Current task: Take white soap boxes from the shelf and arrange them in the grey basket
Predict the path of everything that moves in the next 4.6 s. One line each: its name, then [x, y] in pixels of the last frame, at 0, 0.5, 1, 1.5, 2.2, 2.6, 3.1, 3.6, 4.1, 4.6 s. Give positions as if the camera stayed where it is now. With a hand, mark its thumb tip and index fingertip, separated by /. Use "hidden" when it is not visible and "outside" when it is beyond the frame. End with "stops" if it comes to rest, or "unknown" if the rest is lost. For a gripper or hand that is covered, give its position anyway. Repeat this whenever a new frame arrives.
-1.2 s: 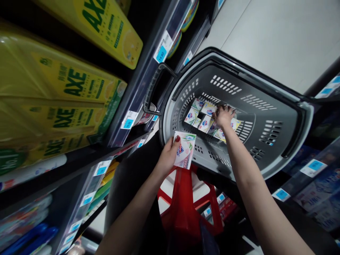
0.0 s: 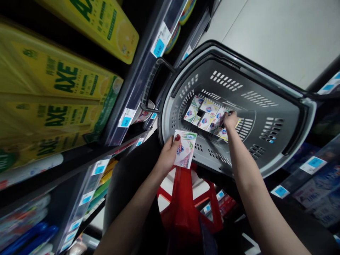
white soap boxes with pink and green print: [184, 149] [184, 149] [184, 149] [184, 149] [184, 149] [185, 149] [185, 149] [187, 147] [203, 158] [214, 167]
left hand: [183, 135]/[182, 140] [182, 135]/[183, 140] [181, 135]/[182, 140] [180, 135]/[182, 140] [182, 135]/[184, 140] [183, 135]/[184, 139] [183, 135]/[183, 140] [186, 136]/[185, 136] [204, 160]/[200, 145] [203, 175]/[204, 145]
right hand: [227, 113]/[229, 112] [205, 112]/[213, 101] [203, 109]/[211, 102] [205, 110]/[211, 102] [227, 114]/[229, 112] [226, 115]/[229, 112] [225, 115]/[228, 112] [232, 110]/[232, 109] [213, 175]/[212, 163] [220, 181]/[225, 160]

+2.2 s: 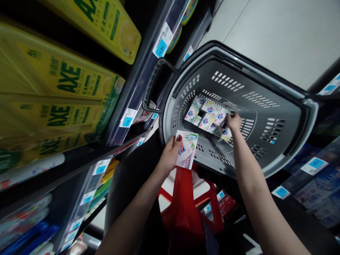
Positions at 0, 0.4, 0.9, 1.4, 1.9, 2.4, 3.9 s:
white soap boxes with pink and green print: [186, 149] [187, 150] [187, 149] [189, 148] [204, 158] [215, 167] [212, 175]
left hand: [184, 136]/[185, 140] [185, 136]/[185, 140] [185, 135]/[185, 140] [187, 136]/[187, 136] [206, 160]/[202, 146] [205, 176]/[206, 146] [207, 192]/[211, 155]
right hand: [228, 115]/[230, 112] [226, 116]/[229, 112] [226, 115]/[229, 112] [233, 111]/[233, 110] [215, 176]/[214, 164] [221, 181]/[226, 160] [224, 200]/[220, 165]

